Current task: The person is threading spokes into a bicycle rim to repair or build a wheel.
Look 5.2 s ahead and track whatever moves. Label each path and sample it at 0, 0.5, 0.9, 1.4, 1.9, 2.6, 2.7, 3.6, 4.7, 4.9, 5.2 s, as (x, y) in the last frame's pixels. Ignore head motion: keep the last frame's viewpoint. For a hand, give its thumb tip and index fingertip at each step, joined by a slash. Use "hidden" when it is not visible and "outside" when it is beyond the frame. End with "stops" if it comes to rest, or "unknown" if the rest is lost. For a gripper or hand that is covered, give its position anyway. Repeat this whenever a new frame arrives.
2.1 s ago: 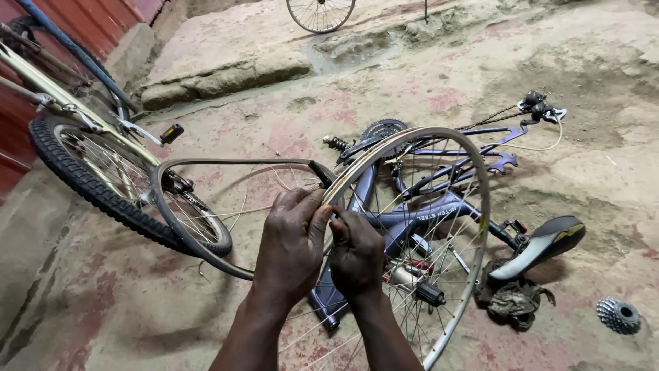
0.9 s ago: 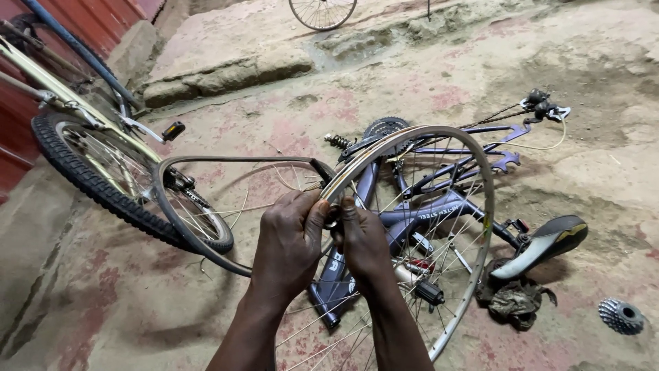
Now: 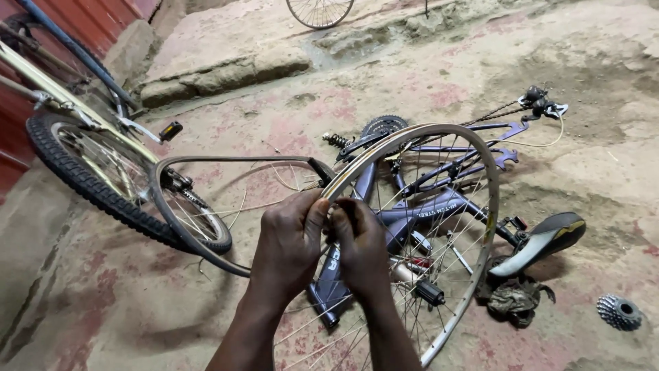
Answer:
silver spoked bicycle wheel without tire: (393, 262) (383, 262) (381, 269) (390, 265) (391, 264) (384, 265) (382, 266) (383, 268) (384, 265) (387, 264) (380, 264)
left hand: (325, 201)/(335, 195) (320, 199)/(323, 202) (326, 201)/(329, 199) (333, 202)/(337, 191) (330, 206)/(333, 198) (322, 202)/(325, 195) (319, 199)/(322, 194) (326, 201)/(330, 191) (327, 201)/(329, 188) (324, 199)/(327, 187) (318, 198)/(320, 189)
right hand: (335, 207)/(329, 206) (331, 227)/(337, 196) (329, 230)/(340, 230) (330, 222)/(323, 214) (350, 209)/(330, 232) (331, 235)/(342, 197) (327, 230)/(341, 193) (332, 230)/(328, 227) (337, 187)/(345, 245) (332, 203)/(322, 216) (327, 233)/(335, 202)

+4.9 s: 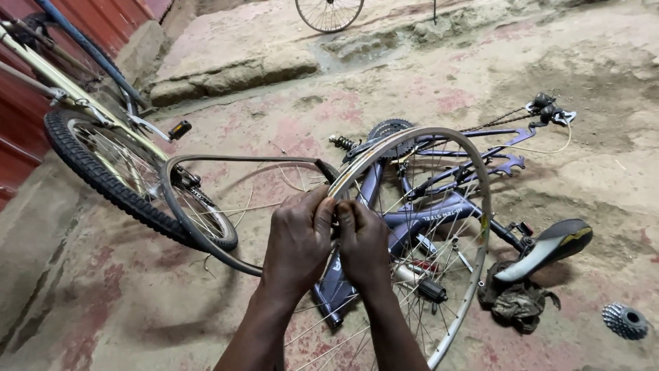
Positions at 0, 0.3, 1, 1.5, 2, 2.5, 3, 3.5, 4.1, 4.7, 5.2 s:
silver spoked bicycle wheel without tire: (391, 264) (383, 264) (374, 267) (389, 266) (380, 268) (375, 269) (373, 268) (378, 263) (374, 263) (380, 262) (383, 261)
small round metal spoke wrench: (337, 213) (335, 211) (340, 217) (341, 218) (342, 219) (343, 220) (344, 222) (348, 224) (362, 222) (363, 216) (340, 216)
left hand: (331, 199)/(333, 188) (324, 198)/(326, 189) (331, 200)/(332, 192) (332, 204)/(333, 194) (333, 201)/(333, 191) (328, 199)/(330, 191) (331, 202)/(337, 194) (336, 217)/(333, 190) (329, 206)/(333, 192) (320, 195)/(332, 192) (321, 198)/(333, 189)
right hand: (338, 203)/(327, 215) (332, 232)/(340, 202) (336, 232)/(349, 242) (337, 217)/(331, 208) (342, 191)/(341, 240) (337, 223)/(331, 213) (345, 220)/(343, 216) (352, 222)/(353, 226) (373, 235)/(372, 220) (359, 235)/(367, 224) (330, 232)/(343, 217)

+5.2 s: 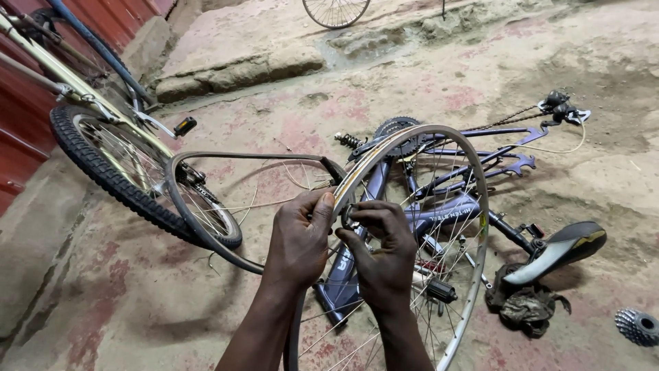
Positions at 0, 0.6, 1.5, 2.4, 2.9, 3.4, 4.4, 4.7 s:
left hand: (329, 198)/(341, 189) (331, 199)/(344, 191) (338, 201)/(332, 195) (340, 204)/(346, 191) (346, 206)/(349, 197) (339, 203)/(339, 200) (337, 208)/(336, 206) (351, 208)/(352, 198)
right hand: (337, 233)/(351, 218) (335, 234)/(350, 217) (340, 219)/(351, 190) (348, 224)/(336, 210) (351, 197)/(343, 251) (343, 222)/(348, 205) (338, 224)/(335, 218) (361, 208)/(346, 246)

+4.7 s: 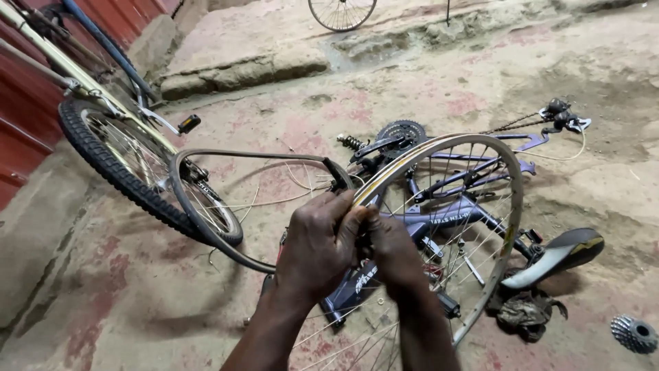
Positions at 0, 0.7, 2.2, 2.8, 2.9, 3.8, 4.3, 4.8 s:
left hand: (362, 207)/(362, 197) (351, 203)/(348, 205) (340, 195)/(350, 193) (340, 196)/(351, 193) (339, 195)/(350, 189) (340, 198)/(342, 190) (346, 203)/(342, 199) (350, 202)/(355, 200)
right hand: (370, 208)/(354, 245) (355, 229)/(353, 216) (352, 242)/(367, 211) (341, 231)/(360, 204) (339, 232)/(361, 203) (344, 232)/(357, 199) (344, 237)/(349, 242) (351, 218)/(338, 214)

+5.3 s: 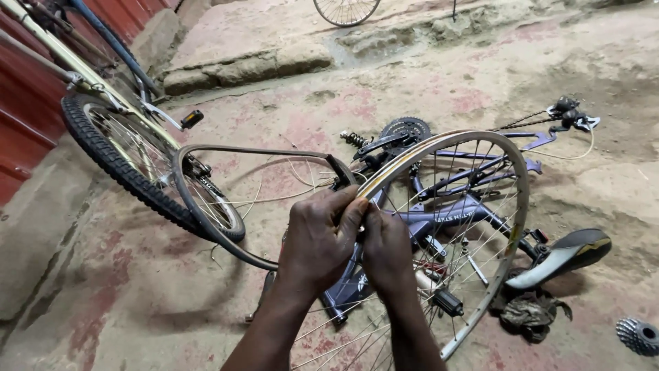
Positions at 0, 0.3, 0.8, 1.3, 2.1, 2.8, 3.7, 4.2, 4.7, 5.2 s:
silver spoked bicycle wheel without tire: (410, 268) (407, 267) (402, 266) (408, 265) (411, 267) (403, 276) (391, 285) (408, 279) (406, 280) (401, 282)
left hand: (365, 202)/(367, 194) (358, 200)/(356, 195) (362, 201)/(363, 198) (355, 203)/(356, 194) (359, 212)/(359, 191) (360, 205)/(364, 187) (351, 214)/(349, 208) (357, 203)/(360, 193) (363, 202)/(368, 194) (357, 203)/(360, 197)
right hand: (370, 211)/(352, 238) (350, 227)/(364, 200) (348, 236)/(366, 248) (354, 223)/(349, 216) (389, 227)/(373, 218) (370, 201)/(362, 254) (359, 244)/(374, 218) (355, 228)/(360, 209) (372, 199)/(353, 243) (452, 235)/(440, 258)

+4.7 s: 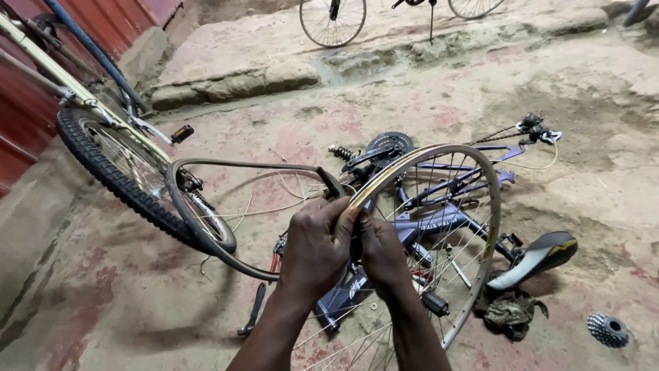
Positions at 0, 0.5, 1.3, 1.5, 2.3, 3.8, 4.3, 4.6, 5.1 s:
silver spoked bicycle wheel without tire: (395, 276) (391, 279) (387, 276) (390, 275) (386, 276) (387, 278) (389, 294) (388, 294) (391, 286)
left hand: (356, 208)/(359, 202) (350, 210)/(352, 204) (346, 203)/(342, 198) (345, 202)/(344, 197) (345, 204)/(344, 197) (363, 224)/(353, 201) (346, 215)/(352, 205) (346, 211)/(354, 206) (347, 209)/(355, 210)
right hand: (361, 207)/(346, 247) (433, 236)/(424, 256) (348, 285)/(352, 252) (345, 317)/(331, 278) (366, 240)/(374, 222) (363, 217)/(354, 247) (353, 209)/(344, 222) (348, 232)/(348, 223) (355, 218)/(352, 211)

